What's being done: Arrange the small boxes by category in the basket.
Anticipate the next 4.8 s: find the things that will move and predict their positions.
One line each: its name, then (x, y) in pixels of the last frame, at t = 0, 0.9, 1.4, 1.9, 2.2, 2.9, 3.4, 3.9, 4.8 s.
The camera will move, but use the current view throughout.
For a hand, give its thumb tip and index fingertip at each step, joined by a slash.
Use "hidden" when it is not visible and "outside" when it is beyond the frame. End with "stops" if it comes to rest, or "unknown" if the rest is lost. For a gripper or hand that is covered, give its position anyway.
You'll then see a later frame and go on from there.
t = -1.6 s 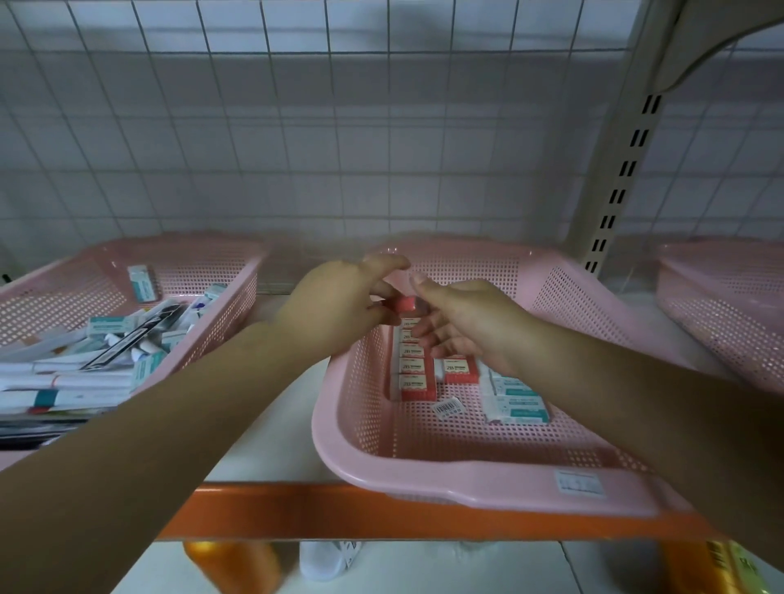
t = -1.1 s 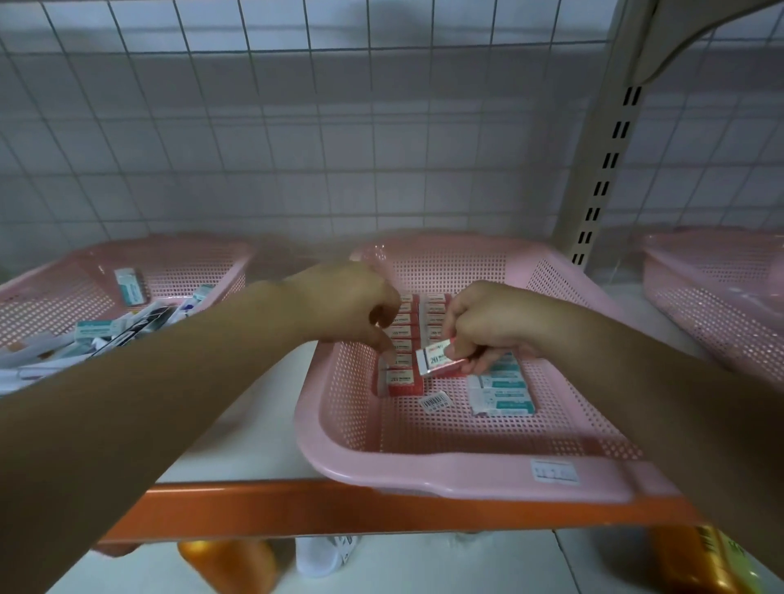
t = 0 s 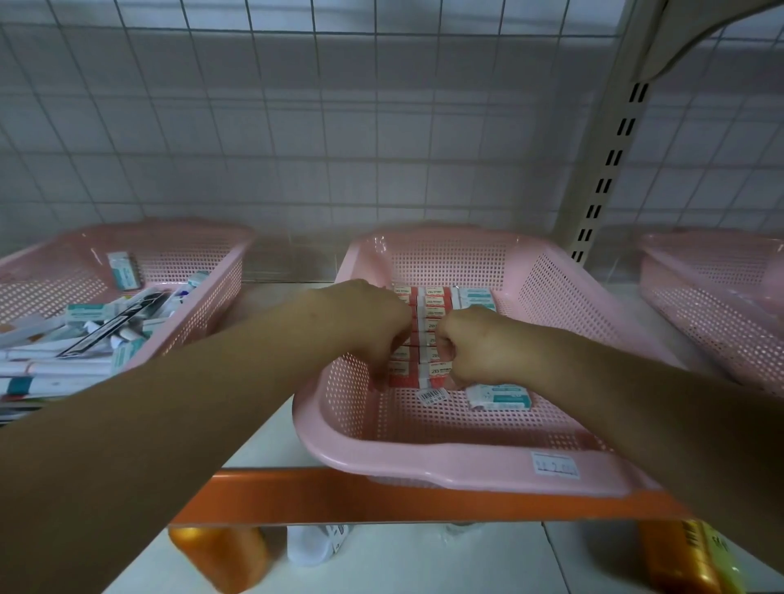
teal and white eraser box: (87, 312) (87, 312) (87, 312) (87, 312) (91, 299) (101, 267) (55, 246) (110, 206) (505, 335)
teal and white eraser box: hidden hidden hidden hidden hidden hidden (59, 299) (57, 226) (451, 300)
left hand: (395, 379)/(400, 348) (416, 349)/(414, 318) (127, 253)/(132, 228) outside (22, 305)/(33, 312) (75, 331)/(48, 336) (49, 304)/(71, 280) (44, 237)/(69, 192) (449, 292)/(463, 285)
right hand: (442, 380)/(442, 360) (446, 334)/(435, 327) (213, 242)/(199, 234) (114, 302)/(121, 310) (83, 304)/(76, 285) (108, 281)/(115, 277) (72, 239)/(91, 238) (160, 206)/(139, 190) (522, 331)/(509, 321)

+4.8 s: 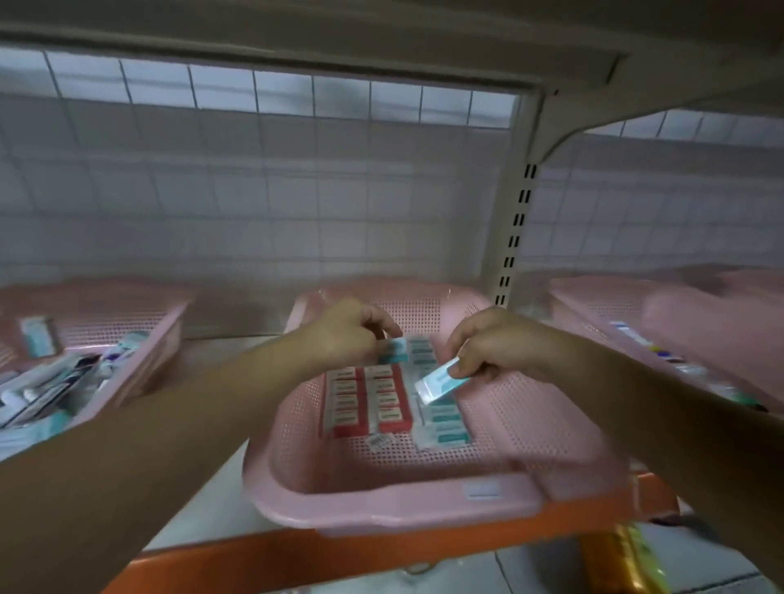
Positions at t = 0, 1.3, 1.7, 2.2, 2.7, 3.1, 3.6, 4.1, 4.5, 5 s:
teal and white eraser box: (441, 381) (450, 452) (444, 452) stops
teal and white eraser box: (393, 350) (388, 393) (393, 397) (424, 389) (470, 480) (472, 481) (463, 482) stops
left hand: (391, 343)/(404, 335) (387, 385)/(405, 381) (389, 391)/(408, 382) (418, 364)/(423, 338) (402, 392)/(413, 391) (400, 401)/(406, 398) (396, 402)/(401, 400) (413, 464)/(406, 424) (415, 457)/(404, 417) (365, 339)/(378, 317)
right hand: (457, 375)/(444, 367) (452, 467)/(454, 438) (445, 468)/(442, 442) (432, 387)/(440, 383) (472, 476)/(468, 459) (474, 462)/(466, 465) (454, 461)/(450, 465) (447, 454)/(456, 454) (448, 460)/(460, 449) (405, 367)/(391, 352)

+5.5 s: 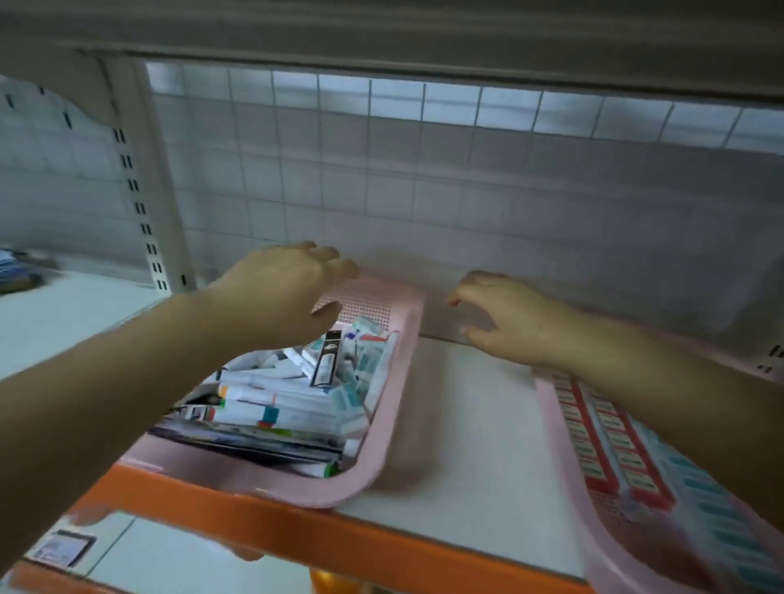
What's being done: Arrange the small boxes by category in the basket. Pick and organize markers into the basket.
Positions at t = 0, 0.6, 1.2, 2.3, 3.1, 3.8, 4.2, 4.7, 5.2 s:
white marker with peach band: hidden (234, 348) (247, 323) (202, 254) (194, 261) (167, 256) (216, 273) (187, 266) (193, 269)
white marker with black tip: hidden (261, 345) (261, 332) (247, 298) (199, 251) (157, 248) (207, 266) (176, 256) (184, 255)
white marker: hidden hidden hidden hidden hidden (253, 325) (250, 309) (229, 278) (229, 272)
white marker with blue end: hidden hidden hidden hidden hidden hidden hidden (286, 358) (271, 289)
left hand: (348, 297)/(366, 262) (235, 322)/(261, 290) (255, 328)/(239, 333) (230, 262)/(240, 279) (230, 276)/(228, 273) (215, 257)/(216, 266) (254, 290)/(255, 307) (228, 262)/(244, 271) (239, 268)/(252, 263)
right hand: (457, 325)/(442, 298) (339, 325)/(330, 319) (312, 316)/(304, 308) (289, 326)/(259, 290) (290, 343)/(257, 329) (282, 319)/(271, 321) (291, 283)/(280, 278) (284, 368)/(302, 352) (271, 280)/(267, 279)

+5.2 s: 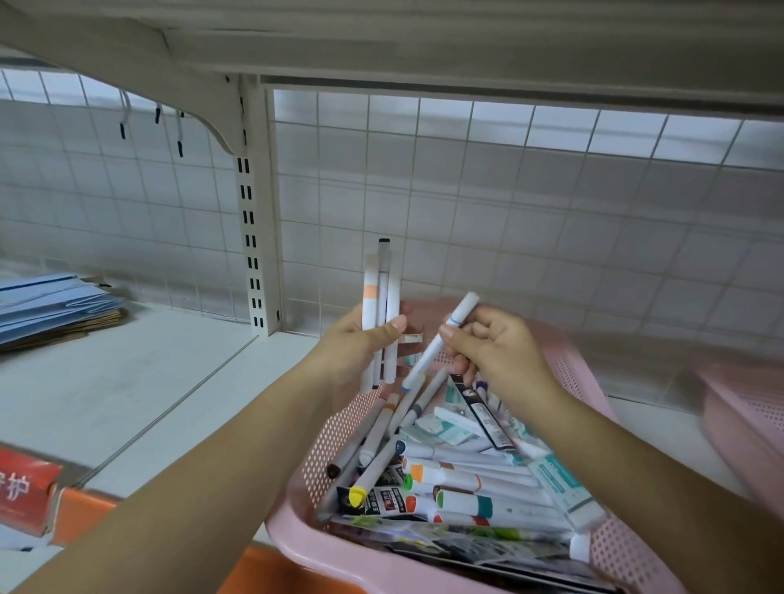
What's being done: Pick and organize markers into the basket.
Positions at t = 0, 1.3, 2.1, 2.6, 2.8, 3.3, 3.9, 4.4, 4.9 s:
white marker with peach band: (370, 321) (445, 287) outside hidden outside outside hidden hidden hidden
white marker with black tip: (382, 309) (463, 271) hidden hidden hidden outside hidden hidden hidden
white marker: (392, 321) (482, 290) hidden hidden hidden outside hidden hidden hidden
white marker with blue end: (440, 342) (529, 290) hidden hidden hidden outside outside stops
left hand: (406, 318)/(415, 310) (503, 285)/(526, 281) unknown
right hand: (441, 331)/(441, 332) (557, 336)/(522, 287) unknown

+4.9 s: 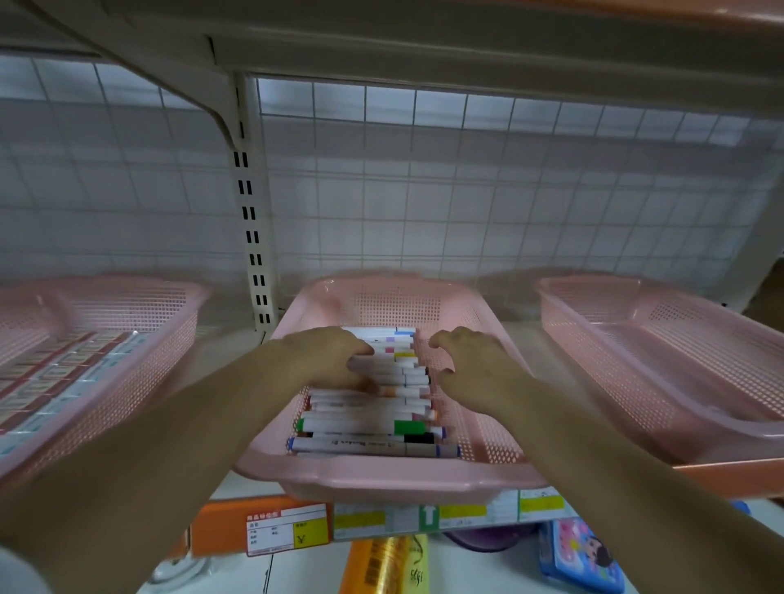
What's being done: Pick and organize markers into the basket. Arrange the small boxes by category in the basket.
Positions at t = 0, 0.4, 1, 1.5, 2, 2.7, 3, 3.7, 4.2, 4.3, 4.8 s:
left hand: (383, 385)/(376, 345) (339, 339)/(344, 294) outside outside outside outside outside outside outside outside outside
right hand: (440, 366)/(425, 336) (414, 357)/(396, 327) (96, 343)/(49, 307) outside outside outside outside outside outside outside outside

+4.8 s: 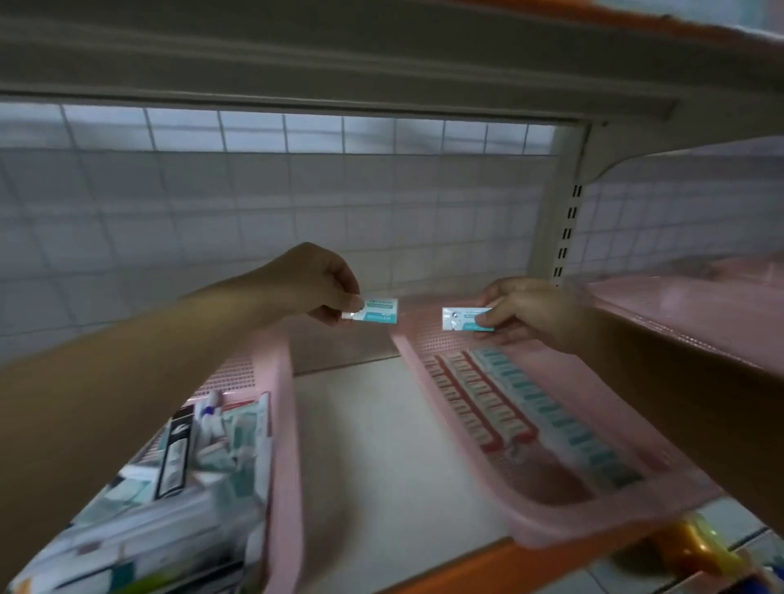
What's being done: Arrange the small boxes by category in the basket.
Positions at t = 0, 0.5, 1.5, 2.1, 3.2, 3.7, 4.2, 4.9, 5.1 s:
teal and white eraser box: (371, 310) (473, 324) (518, 406) stops
teal and white eraser box: (467, 320) (533, 336) (641, 489) (638, 496) (628, 487) (630, 469) (616, 481) (625, 490) (622, 490)
left hand: (360, 304)/(356, 299) (467, 323)/(461, 315) (514, 404)/(514, 394) stops
right hand: (475, 323)/(474, 309) (533, 335)/(532, 326) (645, 491)/(629, 473) (621, 490)/(620, 477) (609, 487)/(591, 487) (619, 470)/(613, 461) (617, 488)/(616, 497) (617, 495)/(606, 463) (611, 493)/(602, 459)

